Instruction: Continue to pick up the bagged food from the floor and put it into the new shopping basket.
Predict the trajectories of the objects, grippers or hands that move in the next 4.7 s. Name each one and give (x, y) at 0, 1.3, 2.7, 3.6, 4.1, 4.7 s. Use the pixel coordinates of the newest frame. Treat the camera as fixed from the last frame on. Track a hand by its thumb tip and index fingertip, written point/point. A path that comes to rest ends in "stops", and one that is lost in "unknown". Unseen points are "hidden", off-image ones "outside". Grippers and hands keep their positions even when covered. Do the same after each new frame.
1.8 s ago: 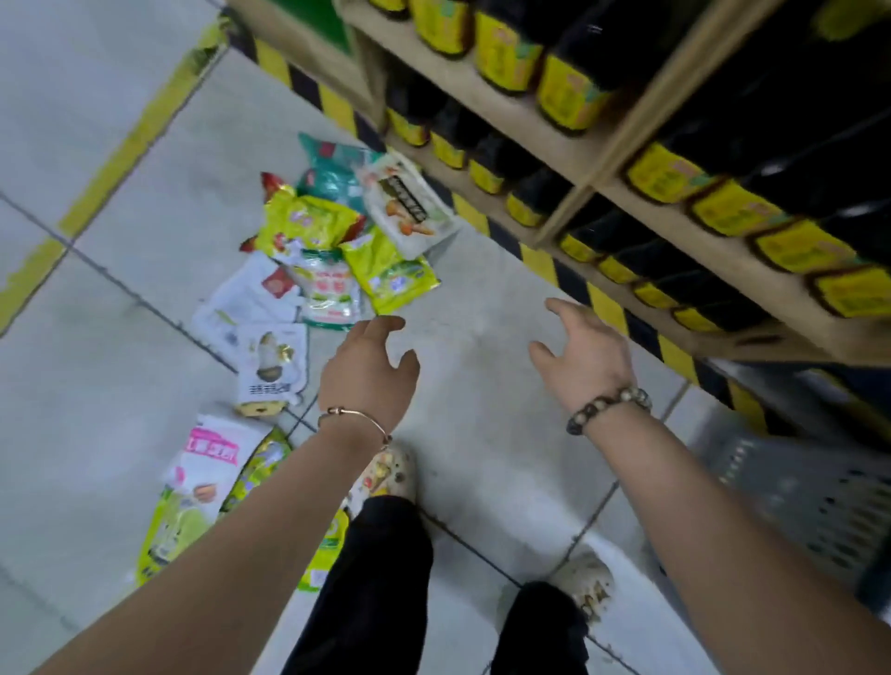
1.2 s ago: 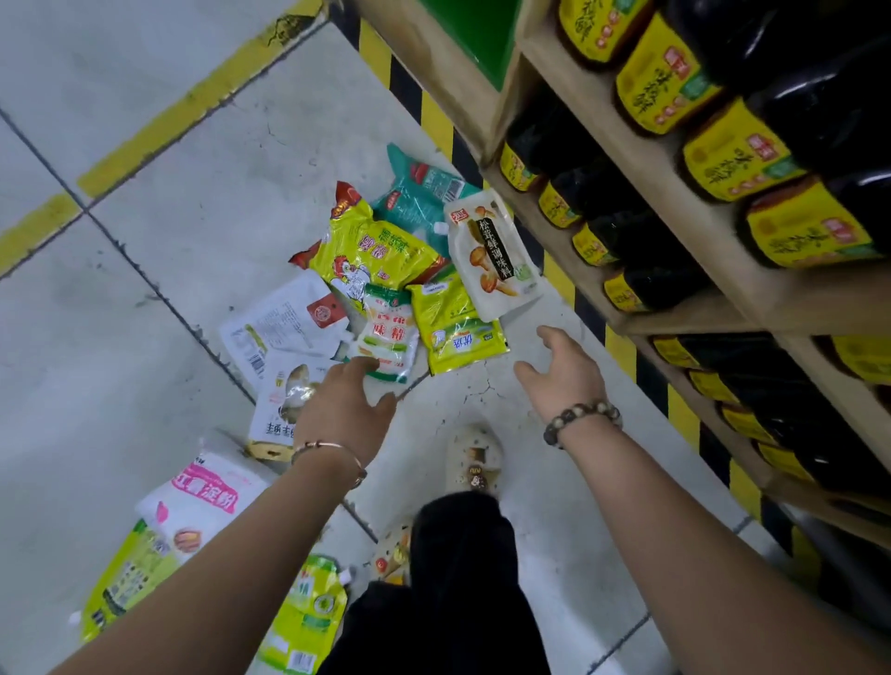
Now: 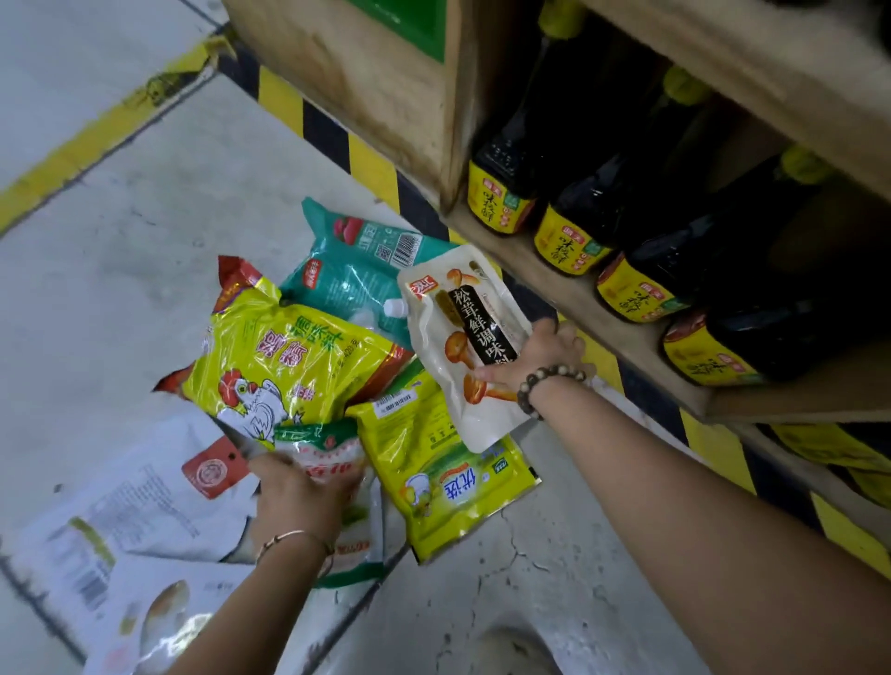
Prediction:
white and green MSG bag: (334, 504) (661, 509) hidden hidden hidden hidden
cream mushroom seasoning pouch: (471, 341) outside hidden hidden hidden hidden
left hand: (361, 463)/(290, 464) (748, 477)/(674, 432) unknown
right hand: (473, 371)/(541, 327) outside unknown

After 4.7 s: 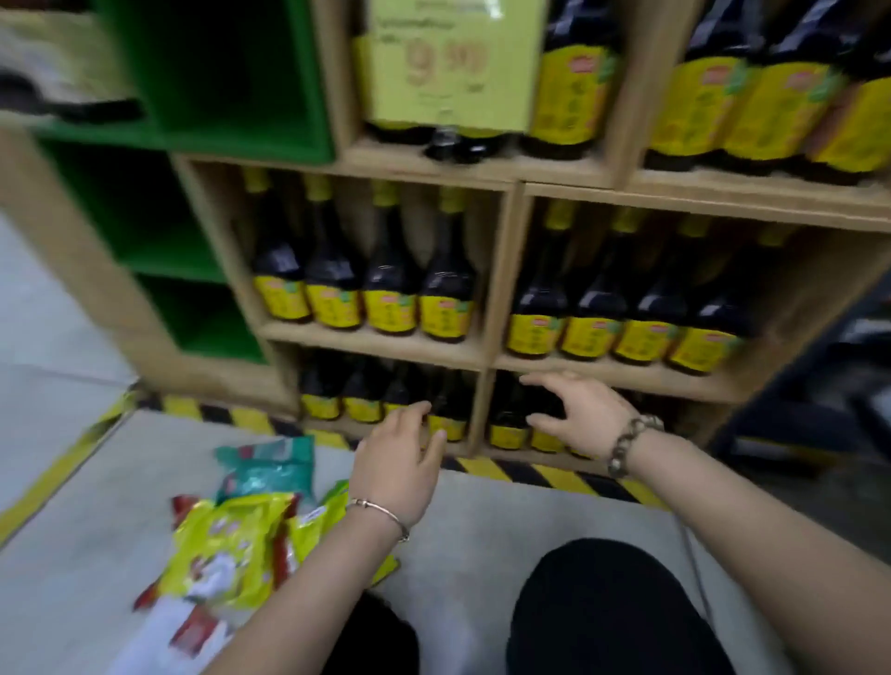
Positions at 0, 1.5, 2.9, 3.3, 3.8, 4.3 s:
yellow rooster bag with red edges: (226, 548) (223, 545) (399, 446) (550, 436) (882, 457) outside
yellow-green seasoning bag with blue lettering: (323, 526) (333, 555) (521, 439) (720, 457) outside outside
left hand: (441, 424)/(428, 399) (215, 549)/(220, 566) (403, 451)/(381, 456) (555, 444)/(536, 430) (877, 448)/(831, 431) outside
right hand: (524, 414)/(516, 371) (322, 525)/(351, 517) (539, 405)/(555, 406) (758, 421)/(786, 425) outside outside

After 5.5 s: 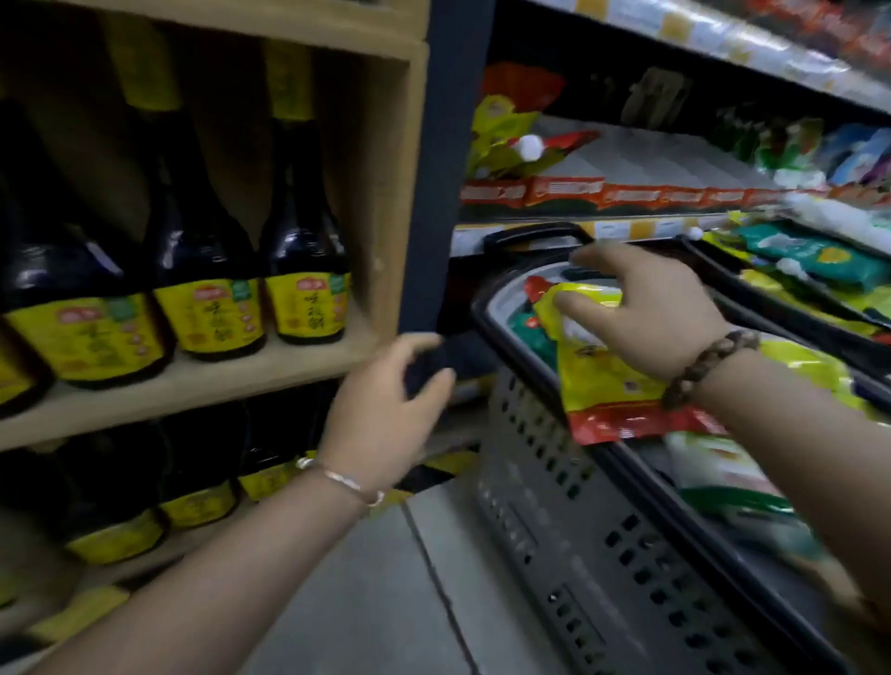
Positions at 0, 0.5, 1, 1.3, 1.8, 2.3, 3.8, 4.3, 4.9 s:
white MSG bag with red and yellow bottom: outside outside outside outside outside outside hidden (670, 373) (638, 303)
teal bag with red logo: outside outside outside outside outside outside outside (751, 274) (694, 315)
left hand: (437, 374)/(435, 340) outside outside outside outside outside unknown
right hand: (535, 294)/(548, 258) outside outside outside outside outside outside (738, 231)/(750, 206) (695, 282)/(706, 276)

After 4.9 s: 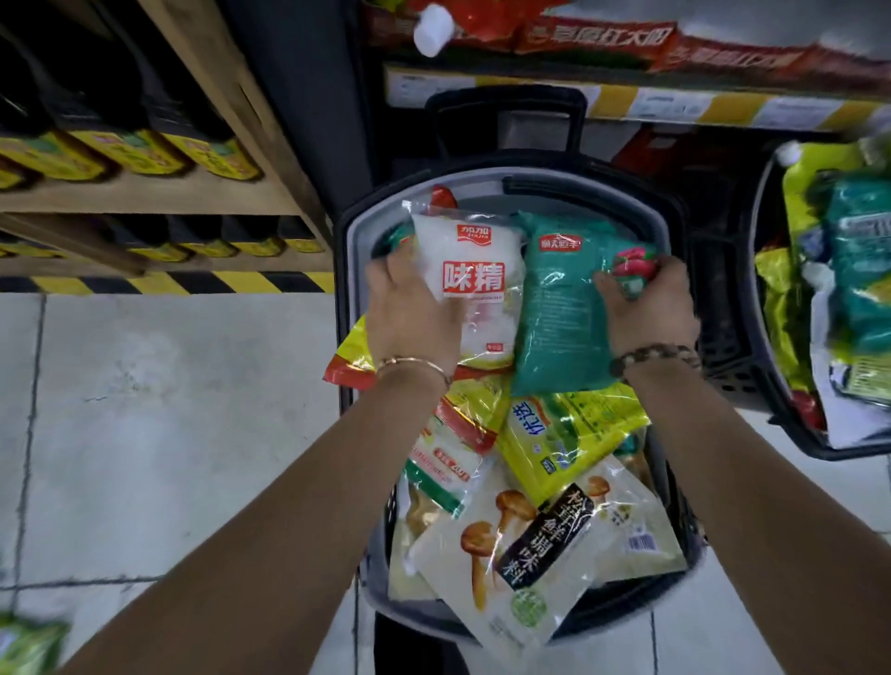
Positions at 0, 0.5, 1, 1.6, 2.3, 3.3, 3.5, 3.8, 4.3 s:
left hand: (464, 290)/(409, 246) (506, 305)/(484, 236) (419, 349)/(407, 293) outside outside outside outside outside outside
right hand: (605, 272)/(653, 261) (537, 291)/(581, 247) (456, 312)/(482, 262) outside outside outside outside outside outside

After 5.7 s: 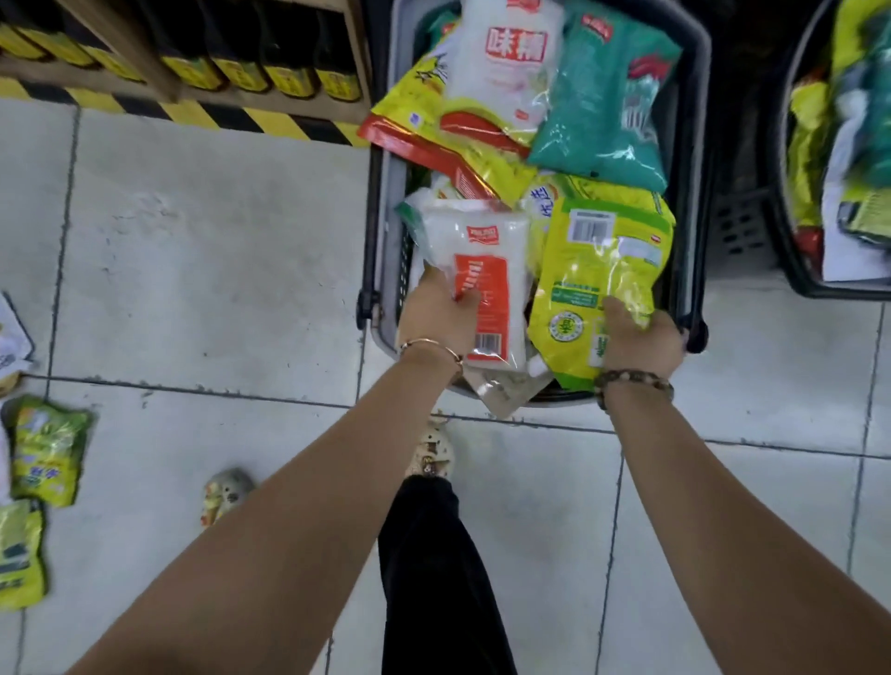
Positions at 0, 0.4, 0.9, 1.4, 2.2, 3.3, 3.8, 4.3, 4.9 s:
yellow spout pouch with light green trim: (596, 285) (595, 276) (591, 276) (578, 291) stops
yellow spout pouch with dark green trim: (20, 554) (20, 554) (20, 554) (20, 554) (20, 554) (22, 540) (2, 557) outside outside
left hand: (470, 285)/(458, 284) (500, 303)/(474, 240) (515, 303)/(496, 247) (179, 355)/(159, 332) outside outside outside outside outside
right hand: (613, 298)/(624, 315) (565, 294)/(607, 255) (554, 302)/(589, 258) (290, 306)/(281, 256) outside outside outside/(15, 415) outside outside

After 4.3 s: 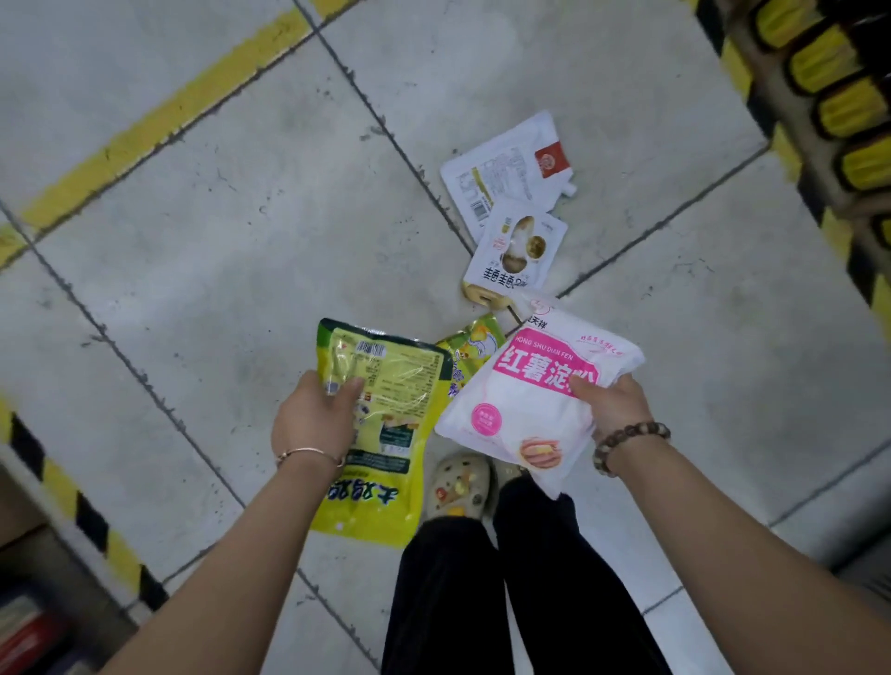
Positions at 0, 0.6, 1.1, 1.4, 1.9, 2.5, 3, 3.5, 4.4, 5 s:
yellow spout pouch with dark green trim: (379, 429) (687, 536) outside outside outside outside outside outside outside hidden
white and pink starch bag: (543, 392) (870, 590) outside outside outside outside outside outside hidden hidden
left hand: (354, 371)/(328, 396) (632, 394)/(594, 446) outside outside outside outside outside outside outside (668, 443)/(641, 414)
right hand: (565, 381)/(575, 359) outside outside outside outside outside outside outside outside (823, 382)/(798, 343)

